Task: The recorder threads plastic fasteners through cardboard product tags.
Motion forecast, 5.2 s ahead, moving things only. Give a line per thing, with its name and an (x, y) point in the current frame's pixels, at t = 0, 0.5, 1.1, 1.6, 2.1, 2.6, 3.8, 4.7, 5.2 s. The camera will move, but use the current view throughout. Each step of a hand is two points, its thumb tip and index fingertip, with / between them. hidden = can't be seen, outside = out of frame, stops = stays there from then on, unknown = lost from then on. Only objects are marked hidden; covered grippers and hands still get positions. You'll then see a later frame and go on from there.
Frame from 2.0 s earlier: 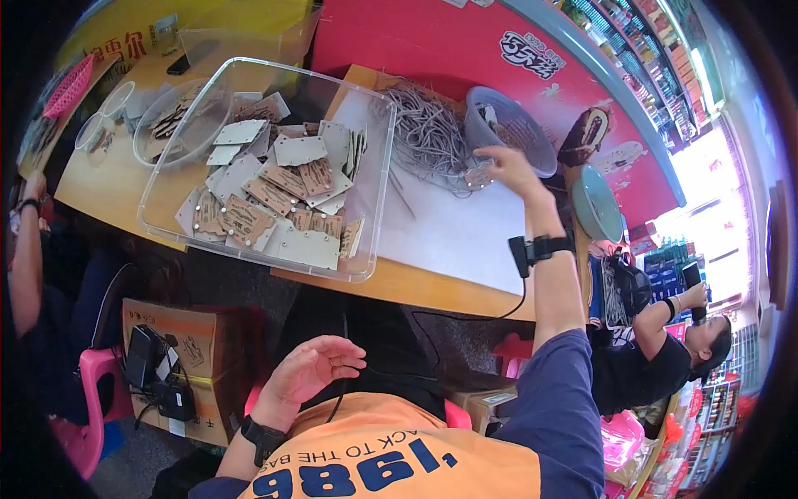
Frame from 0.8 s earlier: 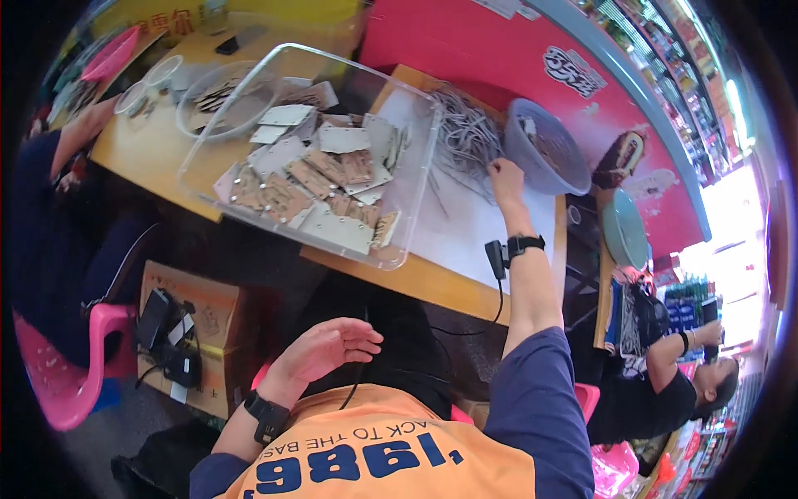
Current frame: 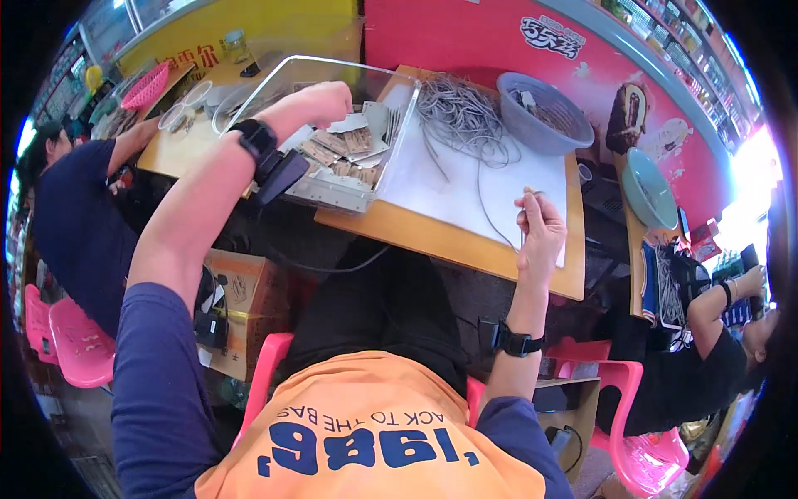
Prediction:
grey cord: (483, 203) (481, 196) (484, 194) (460, 215) (466, 218) (463, 225) (457, 228) stops
brown printed cardboard tag: hidden hidden (401, 269) (390, 280) (391, 302) (403, 312) (392, 310) (379, 311) (378, 309)
left hand: (339, 117)/(341, 113) (335, 135)/(343, 116) (387, 250)/(409, 258) (384, 263)/(389, 251) (385, 295)/(389, 285) (400, 309)/(403, 297) (390, 302)/(395, 287) (387, 298)/(388, 287) (386, 287)/(387, 280)
right hand: (529, 197)/(525, 188) (525, 198)/(516, 193) (451, 234)/(434, 233) (425, 274)/(421, 261) (441, 274)/(436, 271) (427, 276)/(421, 275) (414, 291)/(408, 287) (402, 301)/(399, 286) (399, 291)/(399, 284)

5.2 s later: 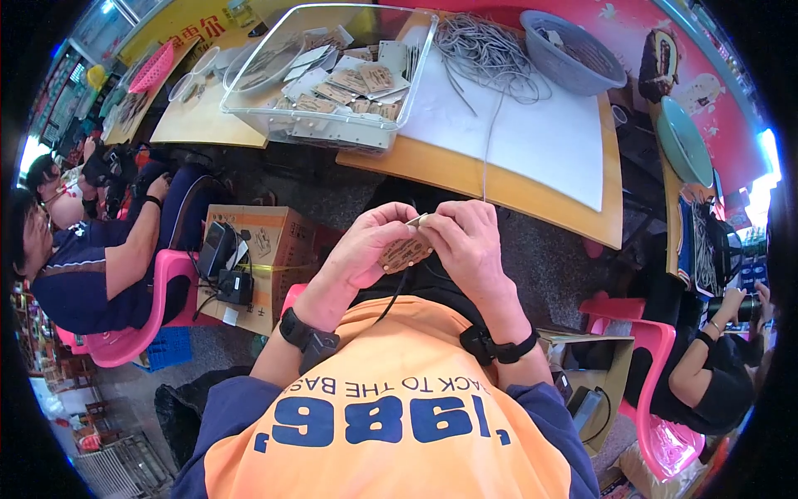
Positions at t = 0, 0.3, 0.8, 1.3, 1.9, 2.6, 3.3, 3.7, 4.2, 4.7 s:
grey cord: (485, 160) (484, 157) (482, 158) (472, 161) (438, 225) (479, 237) (455, 214) (466, 217) (439, 222) (444, 231)
brown printed cardboard tag: (405, 249) (403, 254) (403, 255) (403, 251) (409, 245) (431, 252) (430, 245) (438, 246) (412, 256) (409, 265)
left hand: (413, 225)/(415, 218) (410, 229)/(413, 221) (408, 229)/(410, 224) (409, 227)/(416, 220) (416, 224)/(424, 213) (440, 233)/(454, 224) (429, 194)/(430, 180) (433, 192)/(434, 196) (407, 196)/(418, 202) (417, 205)/(419, 219)
right hand: (428, 230)/(427, 220) (425, 230)/(425, 221) (421, 234)/(419, 222) (425, 229)/(423, 220) (573, 183)/(566, 189) (508, 129)/(510, 125) (449, 169)/(448, 167) (447, 176)/(440, 175) (415, 184)/(407, 186) (424, 195)/(414, 193)

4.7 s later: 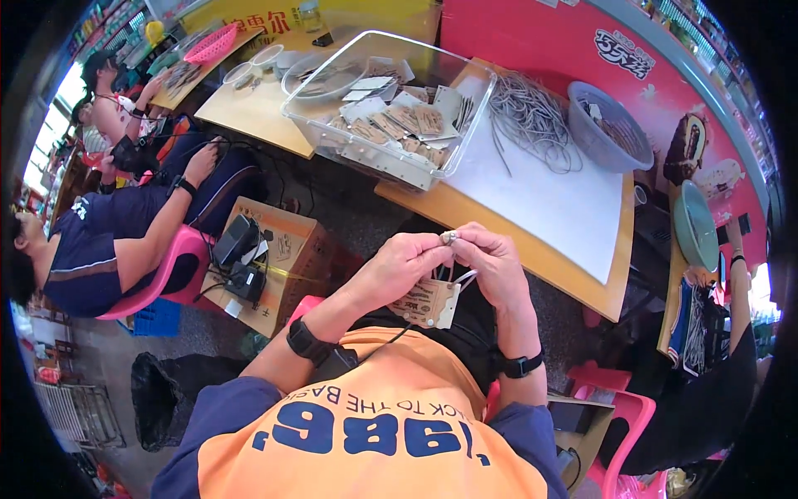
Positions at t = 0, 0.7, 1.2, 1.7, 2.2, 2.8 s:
grey cord: (464, 277) (437, 314) (498, 262) (540, 269) (530, 242) (498, 219)
brown printed cardboard tag: (426, 301) (423, 291) (428, 292) (444, 284) (444, 271) (435, 248)
left hand: (446, 248)/(443, 261) (453, 244)/(452, 266) (444, 270)/(443, 263) (458, 290)/(458, 285) (448, 262)/(453, 259) (442, 243)/(443, 240)
right hand: (453, 241)/(444, 237) (455, 237)/(444, 245) (574, 210)/(566, 206) (653, 241)/(650, 230) (650, 208)/(649, 203) (586, 174)/(577, 174)

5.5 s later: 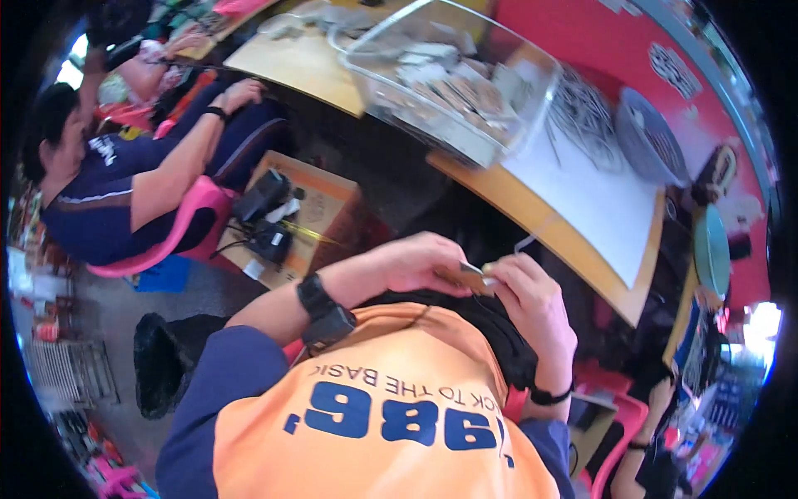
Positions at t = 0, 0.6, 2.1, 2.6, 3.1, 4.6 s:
grey cord: (522, 243) (521, 241) hidden (532, 269) (536, 271) (515, 269)
brown printed cardboard tag: (466, 278) (469, 267) (452, 261) (433, 258) (450, 280) (485, 294)
left hand: (460, 263)/(465, 268) (453, 258)/(459, 258) (450, 269)/(459, 257) (438, 262)/(445, 256) (445, 281)/(453, 275) (478, 268)/(487, 269)
right hand: (493, 284)/(493, 269) (491, 277)/(493, 265) (476, 273)/(480, 261) (455, 275)/(458, 270) (466, 282)/(472, 277) (514, 279)/(505, 281)

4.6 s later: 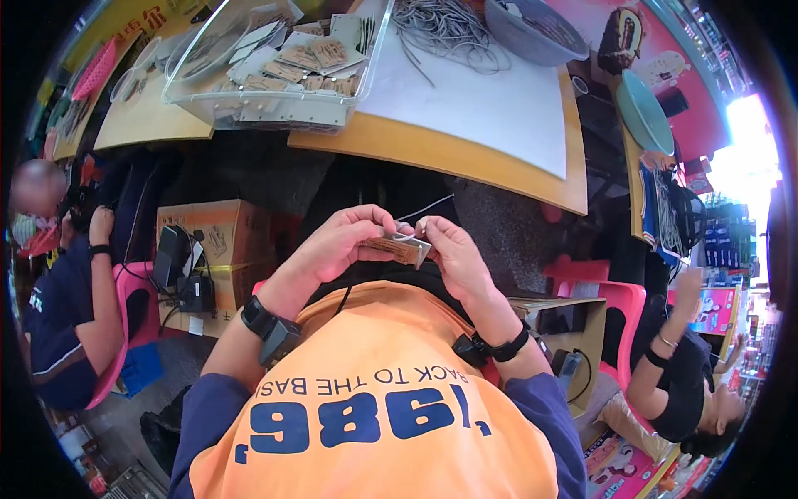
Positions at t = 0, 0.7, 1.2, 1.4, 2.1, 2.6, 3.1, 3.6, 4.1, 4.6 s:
grey cord: (421, 211) (414, 221) (388, 259) (431, 205) (424, 250) (412, 245) (389, 200) (394, 204) (399, 199) (421, 210)
brown printed cardboard tag: (401, 249) (390, 239) (385, 214) (386, 231) (387, 267) (393, 272) (390, 254) (387, 254) (381, 245) (390, 244)
left hand: (380, 228)/(389, 226) (375, 223)/(386, 225) (361, 200)/(372, 202) (364, 212)/(373, 210) (380, 261)/(385, 253) (377, 267)/(381, 263) (380, 242)/(381, 234) (387, 245)/(386, 239) (386, 240)/(381, 233) (385, 259)/(387, 252)
right hand: (426, 220)/(418, 227) (435, 212)/(423, 220) (427, 377)/(412, 368) (554, 186)/(524, 175) (530, 191)/(518, 180) (464, 213)/(456, 209) (402, 250)/(403, 247) (405, 253)/(410, 252) (402, 243)/(404, 236) (402, 247)/(401, 244)

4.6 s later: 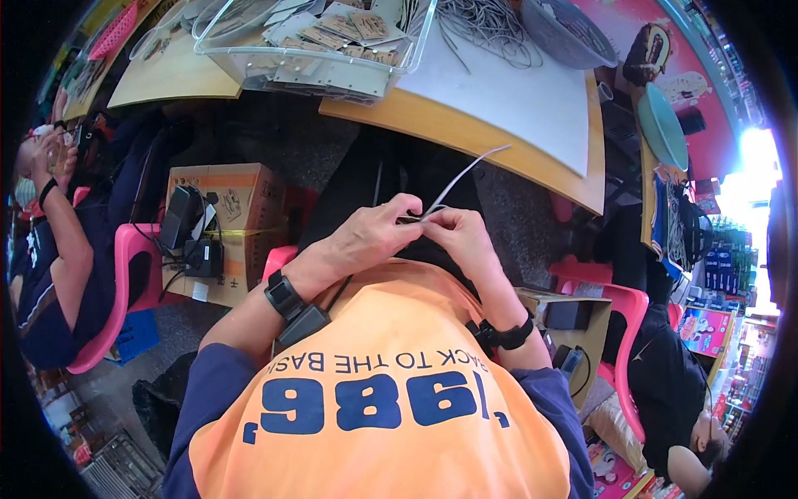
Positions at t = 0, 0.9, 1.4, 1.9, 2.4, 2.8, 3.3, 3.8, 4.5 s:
grey cord: (448, 190) (442, 197) (435, 180) (417, 197) (461, 214) (452, 230) (425, 242) (423, 237) (453, 218)
brown printed cardboard tag: (413, 221) (411, 229) (411, 229) (390, 243) (408, 257) (412, 268) (399, 277) (405, 288) (402, 279)
left hand: (407, 235)/(411, 228) (411, 224)/(403, 212) (411, 212)/(396, 209) (398, 220)/(381, 214) (420, 232)/(402, 228) (397, 225)/(407, 236) (385, 262)/(389, 251) (397, 271)/(402, 264) (393, 254)/(397, 249)
right hand: (424, 225)/(423, 223) (538, 179)/(534, 182) (456, 199)/(446, 191) (425, 222)/(419, 229) (539, 175)/(533, 168) (544, 180)/(536, 169) (502, 189)/(495, 185) (451, 196)/(439, 192) (515, 175)/(505, 171)

